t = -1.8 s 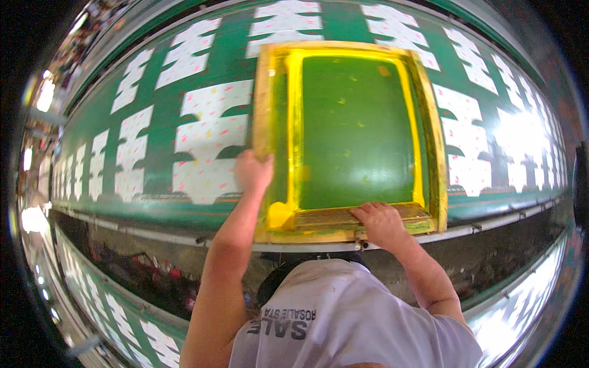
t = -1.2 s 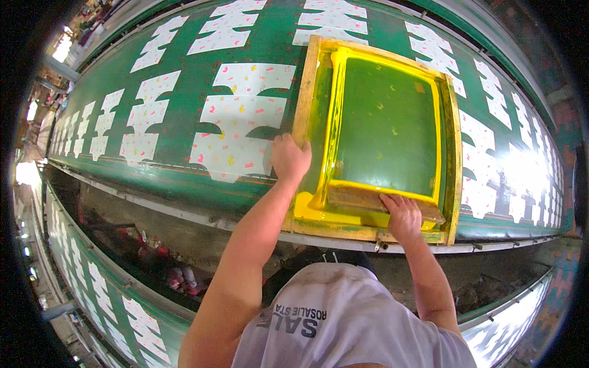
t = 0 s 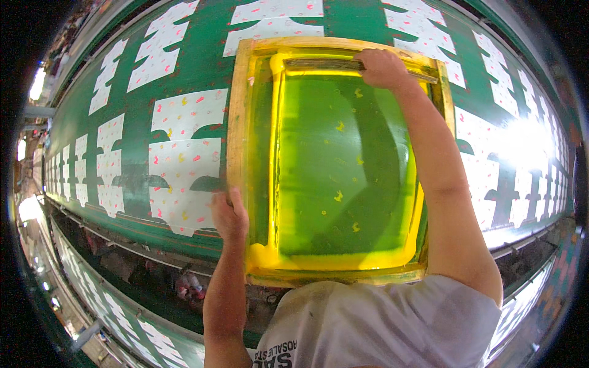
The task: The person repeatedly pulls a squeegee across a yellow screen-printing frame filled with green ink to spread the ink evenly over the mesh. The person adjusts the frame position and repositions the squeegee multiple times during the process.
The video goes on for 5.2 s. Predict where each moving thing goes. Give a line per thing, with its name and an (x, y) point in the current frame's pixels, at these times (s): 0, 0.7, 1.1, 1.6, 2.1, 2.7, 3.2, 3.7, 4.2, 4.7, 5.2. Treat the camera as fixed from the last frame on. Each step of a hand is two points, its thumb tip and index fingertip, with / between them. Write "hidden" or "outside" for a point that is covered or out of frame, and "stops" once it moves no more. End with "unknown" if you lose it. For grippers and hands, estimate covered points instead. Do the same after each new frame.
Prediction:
wooden screen-printing frame with green mesh: (339, 158) (344, 179) (348, 172) (345, 156) (352, 168) (374, 175) (448, 172) (472, 179) (452, 170) (467, 182) (475, 184)
wooden squeegee: (361, 67) (357, 225) (342, 262) (345, 276) (339, 263) (352, 268) (429, 255) (459, 255) (467, 257) (467, 247) (467, 242)
left hand: (235, 187)/(230, 195) (247, 178)/(229, 173) (250, 179)/(231, 177) (241, 178)/(221, 181) (240, 182)/(221, 181) (240, 184)/(229, 180) (346, 183)/(333, 182) (401, 195)/(389, 192) (398, 192)/(382, 188) (409, 190)/(399, 178) (417, 192)/(407, 183)
right hand: (365, 70)/(356, 61) (361, 232)/(351, 220) (336, 274)/(341, 255) (387, 265)/(393, 255) (426, 228)/(445, 207) (448, 233)/(462, 210) (485, 220)/(496, 203) (500, 221)/(508, 207) (478, 254)/(485, 238) (469, 251)/(465, 241) (472, 246)/(468, 238)

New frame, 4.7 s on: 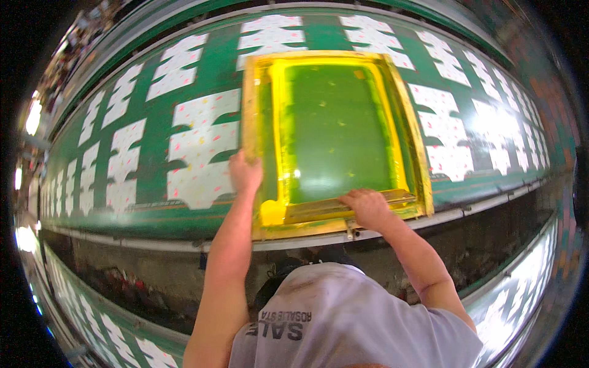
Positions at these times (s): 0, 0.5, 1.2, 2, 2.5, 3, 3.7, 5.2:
wooden screen-printing frame with green mesh: (333, 140) (329, 134) (323, 130) (327, 133) (330, 132) (336, 131) (340, 134) (439, 133)
wooden squeegee: (350, 205) (347, 199) (330, 79) (336, 97) (352, 195) (350, 211) (345, 218) (452, 201)
left hand: (257, 159)/(244, 150) (260, 157)/(249, 152) (256, 157)/(244, 155) (257, 155)/(245, 157) (262, 153)/(248, 154) (255, 153)/(240, 160) (250, 163)/(235, 164) (380, 154)/(369, 153)
right hand: (356, 210)/(343, 198) (359, 204)/(344, 193) (337, 80)/(323, 73) (340, 98)/(333, 96) (357, 198)/(346, 190) (348, 233)/(347, 213) (408, 173)/(416, 152) (481, 165)/(484, 152)

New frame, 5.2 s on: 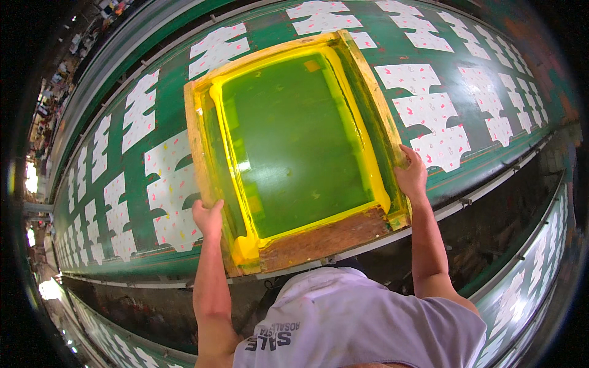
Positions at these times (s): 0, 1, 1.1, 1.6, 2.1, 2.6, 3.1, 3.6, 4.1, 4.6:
wooden screen-printing frame with green mesh: (294, 149) (298, 157) (296, 159) (292, 160) (292, 154) (292, 151) (294, 156) (301, 157) (301, 149) (308, 149)
wooden squeegee: (324, 240) (327, 227) (331, 228) (323, 213) (289, 100) (279, 69) (297, 123) (325, 218) (325, 236) (323, 235)
left hand: (220, 200)/(210, 201) (228, 193)/(215, 186) (228, 191)/(214, 185) (229, 192)/(213, 188) (220, 196)/(214, 194) (217, 200)/(213, 202) (217, 193)/(212, 194) (225, 188)/(208, 185) (220, 189)/(208, 196) (217, 193)/(206, 200)
right hand: (398, 168)/(402, 146) (333, 231)/(321, 223) (335, 234)/(323, 226) (332, 218)/(311, 206) (292, 105)/(275, 98) (284, 73)/(274, 68) (299, 127)/(292, 123) (328, 223)/(319, 218) (328, 251)/(328, 231) (389, 175)/(398, 149)

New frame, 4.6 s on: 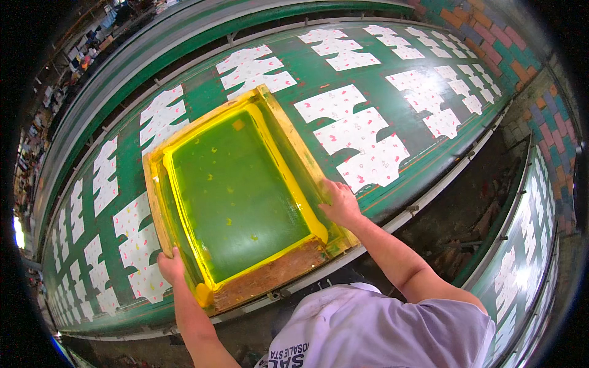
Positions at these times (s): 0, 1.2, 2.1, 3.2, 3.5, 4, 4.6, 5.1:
wooden screen-printing frame with green mesh: (241, 198) (316, 149) (348, 136) (354, 140) (353, 136) (349, 142) (346, 142) (351, 146)
wooden squeegee: (271, 274) (355, 227) (395, 202) (403, 197) (385, 169) (328, 98) (318, 82) (360, 137)
left hand: (175, 248)/(167, 256) (241, 211)/(230, 213) (296, 190)/(281, 195) (303, 178)/(290, 181) (301, 179)/(288, 182) (292, 184)/(286, 191) (291, 187)/(288, 194) (291, 179)/(278, 183)
right hand: (323, 205)/(325, 178) (398, 152)/(396, 132) (423, 140)/(420, 125) (411, 196)/(397, 194) (391, 173)/(376, 169) (333, 101)/(320, 99) (320, 84)/(312, 82) (363, 139)/(355, 139)

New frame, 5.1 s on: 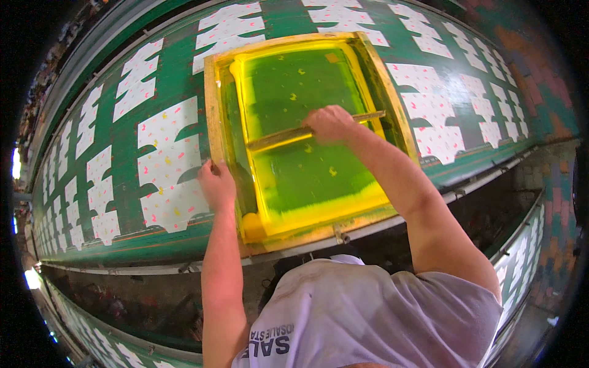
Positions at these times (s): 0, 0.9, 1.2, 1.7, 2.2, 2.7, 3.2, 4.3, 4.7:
wooden screen-printing frame with green mesh: (306, 136) (309, 127) (321, 129) (319, 131) (353, 118) (413, 109) (424, 111) (425, 120) (425, 121)
wooden squeegee: (318, 129) (338, 214) (327, 216) (329, 220) (363, 206) (430, 185) (443, 184) (452, 170) (451, 171)
left hand: (222, 161)/(211, 162) (221, 158)/(208, 169) (217, 160)/(203, 174) (219, 171)/(206, 174) (238, 160)/(227, 162) (336, 140)/(325, 139) (365, 139)/(353, 139) (374, 130)/(358, 123) (376, 129)/(359, 123)
right hand: (319, 132)/(312, 130) (346, 227)/(346, 207) (399, 171)/(406, 152) (403, 158)/(406, 135) (430, 144)/(430, 124) (466, 140)/(467, 124) (474, 141)/(474, 128) (455, 173)/(446, 166) (454, 177)/(446, 167)

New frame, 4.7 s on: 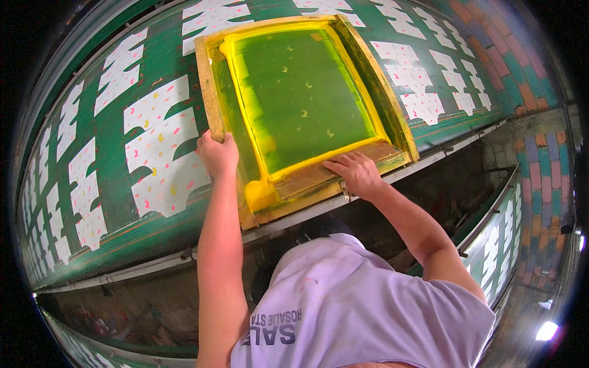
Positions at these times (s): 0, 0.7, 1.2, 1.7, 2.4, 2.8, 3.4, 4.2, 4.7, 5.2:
wooden screen-printing frame with green mesh: (299, 109) (294, 102) (294, 104) (297, 108) (306, 104) (298, 102) (308, 99) (347, 84) (397, 78) (402, 81)
wooden squeegee: (336, 167) (286, 48) (278, 31) (304, 82) (334, 173) (344, 175) (326, 183) (365, 156) (418, 142) (425, 143)
left hand: (227, 135)/(208, 132) (214, 140)/(208, 143) (211, 145)/(207, 148) (216, 135)/(204, 136) (222, 131)/(202, 126) (215, 133)/(199, 147) (211, 143)/(194, 150) (243, 126)/(230, 127) (333, 107)/(321, 105) (354, 103)/(342, 102)
right hand: (343, 173)/(326, 162) (289, 51)/(275, 45) (281, 33)/(271, 28) (305, 85)/(297, 83) (327, 191)/(322, 168) (365, 173)/(362, 158) (383, 121)/(386, 101) (418, 104)/(414, 90) (446, 106)/(443, 95) (449, 107)/(447, 98)

